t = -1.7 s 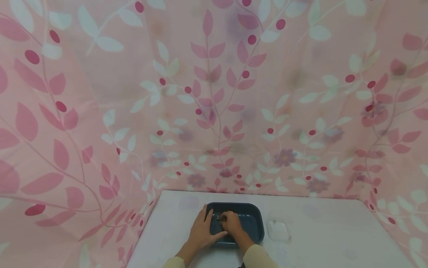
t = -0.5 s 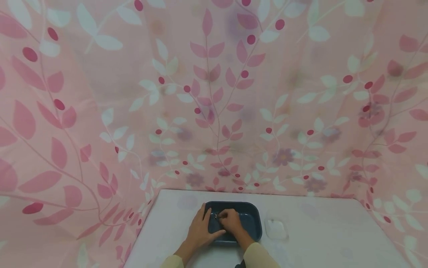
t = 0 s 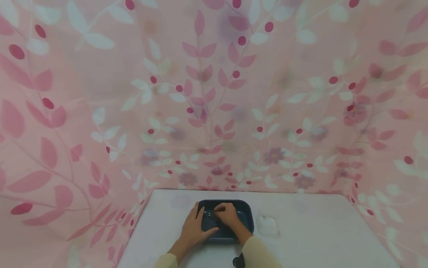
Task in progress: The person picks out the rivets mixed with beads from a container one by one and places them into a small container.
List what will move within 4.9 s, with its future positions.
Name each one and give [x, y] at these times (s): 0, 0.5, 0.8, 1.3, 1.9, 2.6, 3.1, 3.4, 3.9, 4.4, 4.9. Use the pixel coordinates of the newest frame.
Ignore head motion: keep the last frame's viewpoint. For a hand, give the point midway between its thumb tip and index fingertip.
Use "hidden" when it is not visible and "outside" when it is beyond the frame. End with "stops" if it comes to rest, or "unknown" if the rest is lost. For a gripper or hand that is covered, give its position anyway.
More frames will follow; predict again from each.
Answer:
small metal rivet: [215, 211] [217, 208] [219, 207] [222, 204] [227, 203] [239, 200] [248, 199] [253, 199] [263, 202] [269, 205] [270, 209]
right hand: [213, 214] [216, 206] [218, 205] [220, 201] [225, 200] [237, 198] [246, 198] [252, 198] [261, 201] [269, 204] [270, 208]

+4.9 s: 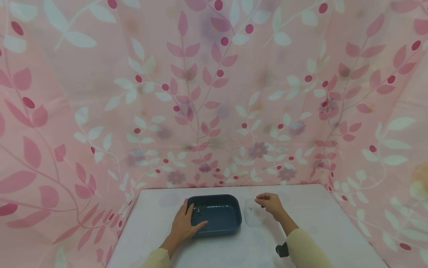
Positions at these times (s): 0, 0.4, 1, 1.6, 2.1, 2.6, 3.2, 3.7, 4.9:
small metal rivet: [255, 201] [256, 201] [254, 202] [254, 200] [258, 216] stops
right hand: [255, 200] [256, 201] [255, 202] [255, 201] [262, 181] [264, 182] [260, 186] [257, 188] [240, 191]

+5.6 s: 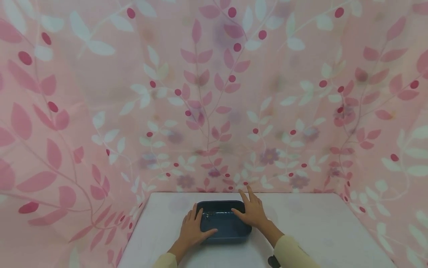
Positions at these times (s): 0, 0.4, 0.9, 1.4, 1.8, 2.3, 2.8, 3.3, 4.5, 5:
right hand: [235, 201] [227, 205] [220, 207] [214, 208] [211, 211] [209, 211] [208, 216] [205, 220] stops

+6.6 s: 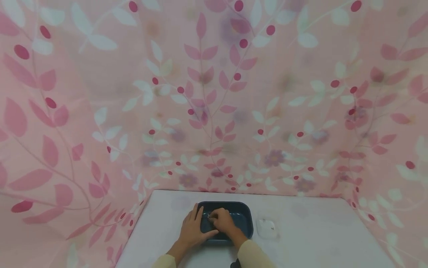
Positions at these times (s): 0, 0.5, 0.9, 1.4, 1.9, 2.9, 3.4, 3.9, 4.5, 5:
small metal rivet: [210, 217] [213, 213] [217, 209] [225, 212] [229, 212] [246, 207] [252, 207] [258, 209] [261, 213] [261, 213]
right hand: [208, 220] [212, 215] [216, 211] [223, 213] [228, 213] [244, 208] [251, 208] [257, 210] [260, 216] [260, 214]

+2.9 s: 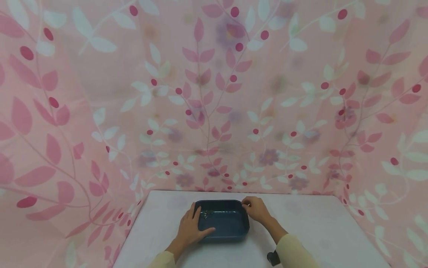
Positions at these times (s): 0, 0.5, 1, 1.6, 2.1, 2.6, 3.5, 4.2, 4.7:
small metal rivet: [243, 205] [248, 204] [253, 206] [256, 211] [257, 210] [261, 209] [257, 212] [260, 212] hidden
right hand: [241, 206] [247, 206] [253, 208] [256, 213] [256, 212] [260, 211] [257, 214] [260, 215] [257, 208]

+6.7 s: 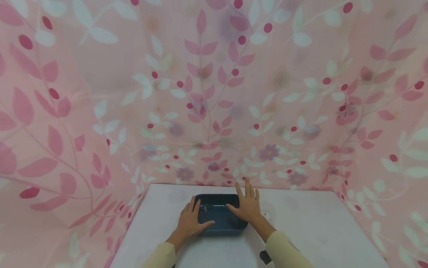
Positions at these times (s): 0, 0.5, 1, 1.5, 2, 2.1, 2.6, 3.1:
right hand: [230, 195] [226, 197] [220, 199] [212, 201] [209, 204] [207, 207] [203, 213] [202, 215]

